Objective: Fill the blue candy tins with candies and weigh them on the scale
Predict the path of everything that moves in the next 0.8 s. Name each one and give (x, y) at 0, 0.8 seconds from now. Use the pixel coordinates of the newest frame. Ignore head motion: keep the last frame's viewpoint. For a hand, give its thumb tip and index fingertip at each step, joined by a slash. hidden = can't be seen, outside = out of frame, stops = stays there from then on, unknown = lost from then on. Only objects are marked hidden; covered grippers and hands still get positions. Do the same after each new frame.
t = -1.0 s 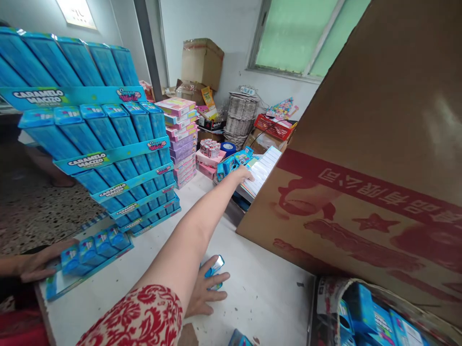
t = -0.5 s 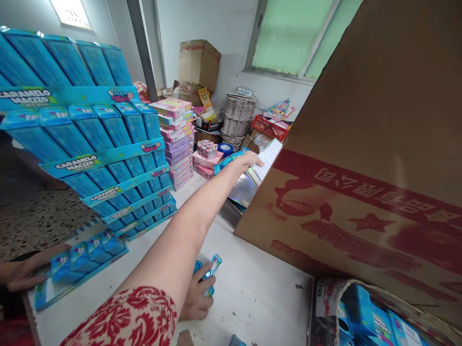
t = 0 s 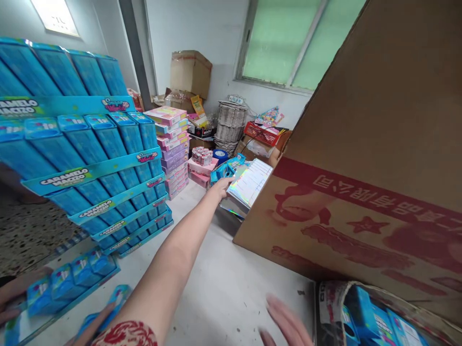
right hand: (264, 319)/(272, 292) (232, 194)/(245, 188)

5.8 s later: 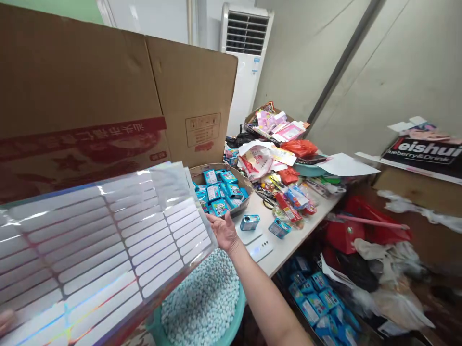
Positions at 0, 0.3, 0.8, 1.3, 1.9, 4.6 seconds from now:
stack of holographic label sheets: (101, 255) (140, 240) (172, 206) (183, 204) (80, 314) (284, 207)
right hand: (223, 209)/(199, 218) (214, 224)/(214, 216) (214, 200)/(214, 196) unknown

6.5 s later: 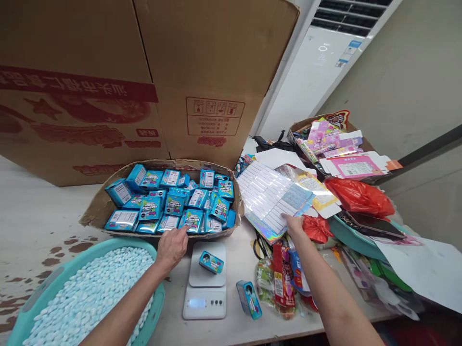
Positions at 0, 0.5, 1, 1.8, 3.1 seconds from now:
stack of holographic label sheets: (271, 199) (266, 210) stops
white paper sheet: (278, 160) (278, 160) (274, 161) (287, 212) (276, 218)
right hand: (287, 208)/(291, 209) (294, 184)/(311, 179) (288, 154)/(290, 152) (275, 218)/(271, 218) (274, 307)/(278, 286)

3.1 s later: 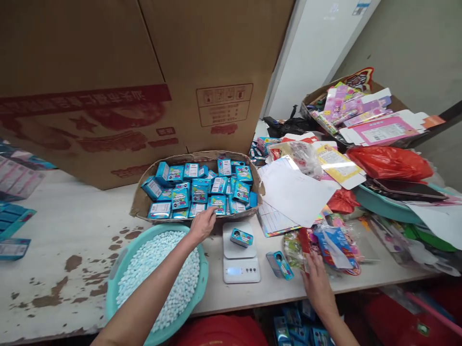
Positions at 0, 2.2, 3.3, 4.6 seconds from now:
blue candy tin: (242, 237) hidden (73, 260) (73, 260)
blue candy tin: (280, 265) (240, 239) (242, 239) (163, 273)
right hand: (303, 269)/(306, 252) (239, 239)/(246, 233) (275, 310)/(281, 308) (167, 277)/(174, 266)

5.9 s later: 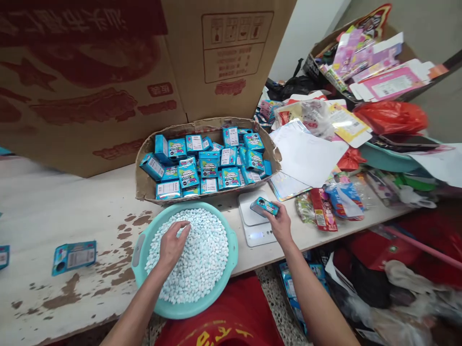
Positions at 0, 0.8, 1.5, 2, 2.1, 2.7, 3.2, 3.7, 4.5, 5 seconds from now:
blue candy tin: (264, 207) (268, 205) (265, 212) (103, 243) (99, 243) (90, 248) stops
blue candy tin: (209, 163) (209, 163) (209, 163) (207, 167) (207, 168) (212, 174) (242, 224) (193, 249) (202, 252) (196, 250)
left hand: (189, 226)/(190, 226) (233, 207)/(234, 200) (261, 213)/(261, 206) (101, 243)/(88, 243) (101, 242)/(88, 241) (150, 242)/(148, 230) (200, 232)/(195, 227) (183, 228)/(182, 228) (167, 229)/(168, 232) (168, 224)/(170, 231)
right hand: (265, 211)/(273, 203) (300, 239)/(299, 238) (290, 221)/(292, 218) (209, 169)/(209, 158) (207, 170)/(206, 160) (207, 179)/(215, 167) (249, 223)/(246, 212) (193, 271)/(187, 236) (194, 260)/(197, 248) (194, 260)/(189, 247)

